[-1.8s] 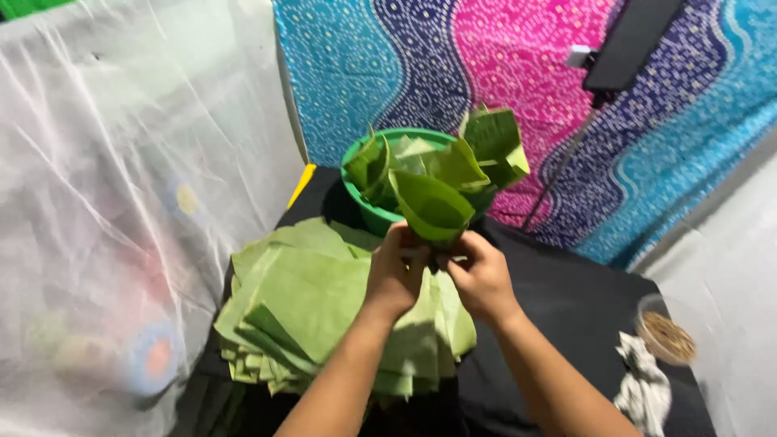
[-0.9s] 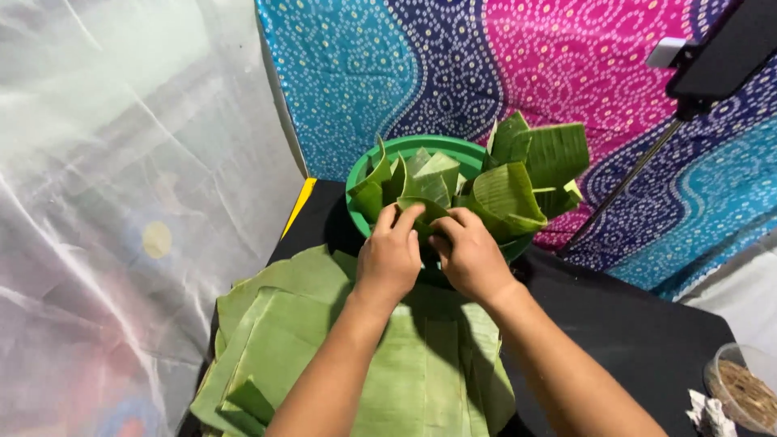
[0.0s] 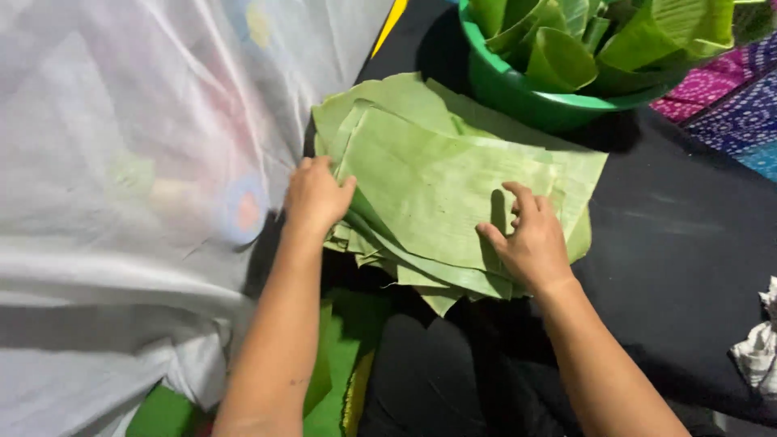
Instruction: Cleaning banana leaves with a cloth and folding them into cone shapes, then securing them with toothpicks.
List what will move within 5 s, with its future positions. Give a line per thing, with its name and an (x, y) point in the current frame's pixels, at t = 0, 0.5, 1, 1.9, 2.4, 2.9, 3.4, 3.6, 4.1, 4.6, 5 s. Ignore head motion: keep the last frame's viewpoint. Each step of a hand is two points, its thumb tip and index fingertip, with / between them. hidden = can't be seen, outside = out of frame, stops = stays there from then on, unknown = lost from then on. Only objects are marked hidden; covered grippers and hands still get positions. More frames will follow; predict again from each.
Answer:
banana leaf piece: (439, 194) (446, 200) (634, 276) (664, 331) (664, 333) (662, 332) (654, 330) (653, 329) (665, 330) (657, 328) (668, 335)
white checkered cloth: (759, 346) (759, 346) (759, 346) (744, 348) outside (594, 272) (696, 325) (725, 336) (598, 281) (725, 332) (599, 266)
left hand: (350, 181)/(330, 166) (364, 181)/(345, 168) (544, 249)/(521, 210) (579, 340)/(581, 290) (573, 339)/(582, 293) (566, 323)/(568, 298) (576, 329)/(575, 300) (576, 330)/(574, 300) (571, 328)/(570, 299) (580, 331)/(584, 307) (573, 334)/(573, 307)
right hand: (483, 230)/(506, 187) (512, 229)/(524, 192) (724, 328)/(739, 305) (725, 366)/(766, 354) outside (578, 296)/(594, 272) (684, 349)/(684, 329) (716, 359)/(713, 340) (592, 312)/(584, 286) (719, 352)/(718, 332) (592, 295)/(583, 272)

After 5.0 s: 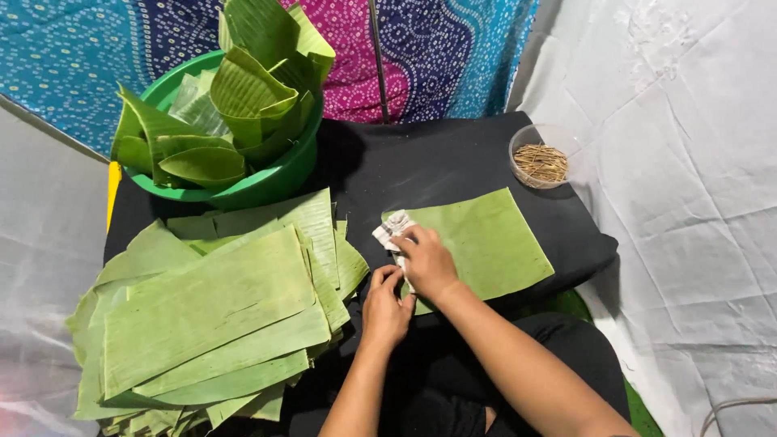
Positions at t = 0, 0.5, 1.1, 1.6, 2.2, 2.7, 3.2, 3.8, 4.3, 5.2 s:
banana leaf piece: (469, 249) (456, 259) (473, 252) (465, 255) (458, 257) (469, 247) (466, 255) (468, 269) (478, 263) (465, 265)
white checkered cloth: (396, 233) (502, 203) (413, 206) (456, 198) (524, 211) (426, 268) (583, 224) (625, 247) (625, 247) (566, 214)
left hand: (412, 301)/(403, 277) (415, 301)/(406, 276) (412, 302)/(403, 276) (410, 301)/(403, 275) (411, 301)/(402, 275) (408, 300)/(400, 281) (411, 302)/(411, 283) (435, 319)/(441, 315) (389, 263)/(386, 254) (409, 304)/(404, 263)
right hand: (411, 256)/(393, 244) (497, 227)/(500, 214) (421, 231)/(407, 226) (462, 207)/(451, 209) (521, 228)/(513, 225) (418, 289)/(405, 284) (582, 238)/(568, 236) (538, 306)/(520, 283) (534, 204)/(537, 194) (572, 228)/(567, 210)

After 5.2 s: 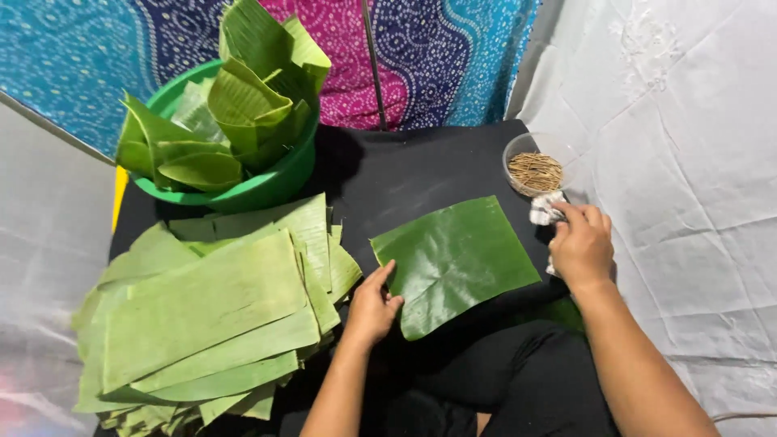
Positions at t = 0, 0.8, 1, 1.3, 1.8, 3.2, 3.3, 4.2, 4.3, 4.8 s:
banana leaf piece: (453, 263) (443, 261) (438, 261) (449, 253) (437, 257) (451, 252) (444, 257) (441, 255) (444, 255) (450, 245)
white checkered cloth: (548, 211) (498, 228) (470, 226) (379, 256) (481, 212) (392, 219) (429, 200) (493, 221) (514, 220) (430, 274)
left hand: (398, 303)/(393, 262) (399, 303)/(387, 260) (395, 305)/(388, 261) (389, 302)/(382, 263) (391, 302)/(380, 260) stops
right hand: (558, 225)/(552, 208) (515, 245)/(502, 218) (490, 240)/(473, 220) (378, 290)/(381, 250) (501, 218)/(485, 213) (414, 227)/(394, 222) (448, 208)/(432, 204) (512, 230)/(494, 218) (533, 229)/(512, 213) (455, 279)/(427, 267)

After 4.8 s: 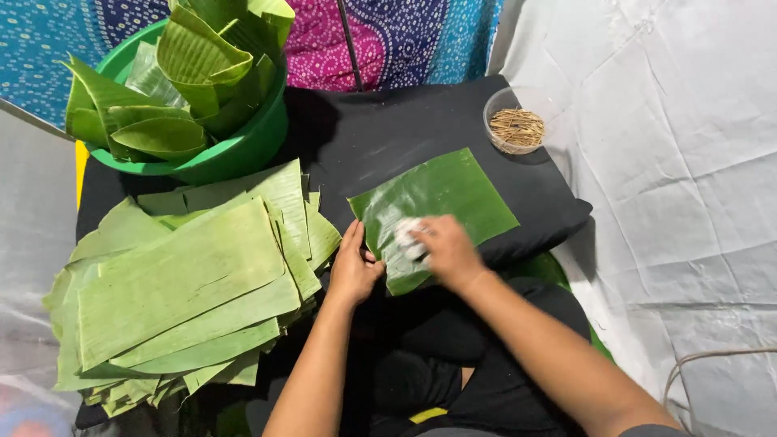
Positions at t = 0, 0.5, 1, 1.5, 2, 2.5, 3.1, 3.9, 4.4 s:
banana leaf piece: (432, 212) (429, 221) (440, 197) (439, 250) (439, 237) (432, 197) (435, 183) (385, 204) (373, 219)
white checkered cloth: (410, 238) (507, 191) (514, 221) stops
left hand: (380, 266)/(358, 227) (376, 236)/(380, 221) (344, 239)/(346, 237) (371, 233)/(361, 225) (378, 217)/(372, 215) (446, 228)/(445, 235) (460, 248)/(443, 261) (427, 262)/(404, 226) (408, 263)/(405, 237)
right hand: (437, 246)/(409, 234) (497, 199)/(500, 167) (531, 165)/(520, 142) (529, 251)/(511, 245) (515, 236)/(510, 230) (433, 179)/(428, 167) (411, 218)/(396, 202) (420, 277)/(436, 247) (426, 295)/(424, 283)

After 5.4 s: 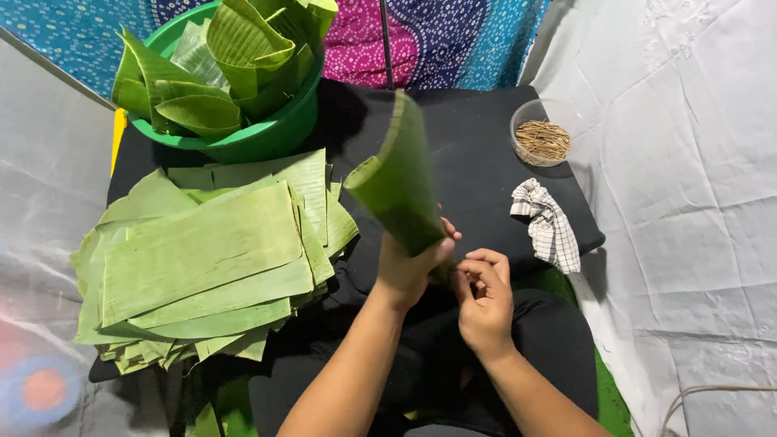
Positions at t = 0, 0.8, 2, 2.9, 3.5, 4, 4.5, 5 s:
banana leaf piece: (402, 194) (460, 219) (465, 207) (459, 205) (481, 212) (492, 212) (477, 225) (468, 213)
left hand: (452, 243)/(440, 212) (480, 296)/(458, 243) (469, 291)/(465, 267) (460, 301)/(468, 252) (469, 313)/(472, 258) (470, 285)/(463, 248) (471, 284)/(466, 261) (454, 270)/(440, 246)
right hand: (458, 272)/(457, 273) (455, 312)/(442, 307) (455, 298)/(457, 287) (481, 296)/(476, 283) (497, 222)/(500, 184) (509, 189)/(501, 163) (489, 230)/(492, 199) (489, 212)/(491, 204)

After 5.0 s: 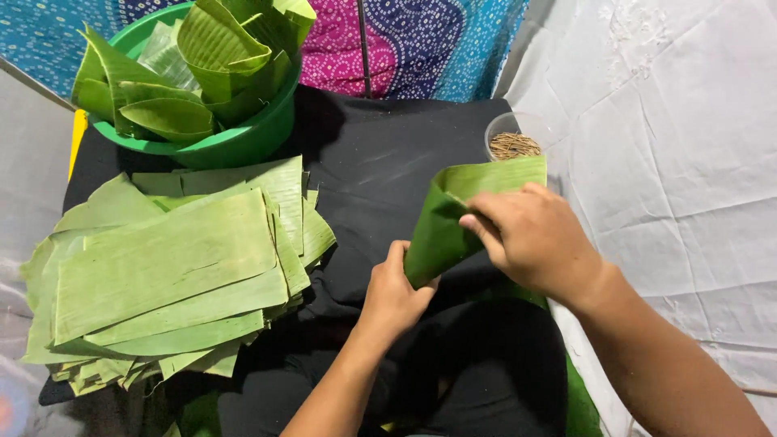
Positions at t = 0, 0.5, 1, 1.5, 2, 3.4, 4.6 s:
banana leaf piece: (448, 222) (452, 222) (460, 222) (462, 224) (466, 223) (513, 92) (498, 36)
left hand: (435, 279)/(420, 255) (419, 281)/(408, 271) (438, 292)/(427, 287) (401, 274)/(435, 264) (439, 297)/(447, 287) (508, 182)/(511, 157) (485, 108)/(495, 95)
right hand: (468, 221)/(470, 213) (477, 203)/(475, 204) (492, 189)/(480, 179) (493, 191)/(485, 183) (497, 204)/(483, 186) (512, 162)/(530, 112) (531, 134)/(530, 139)

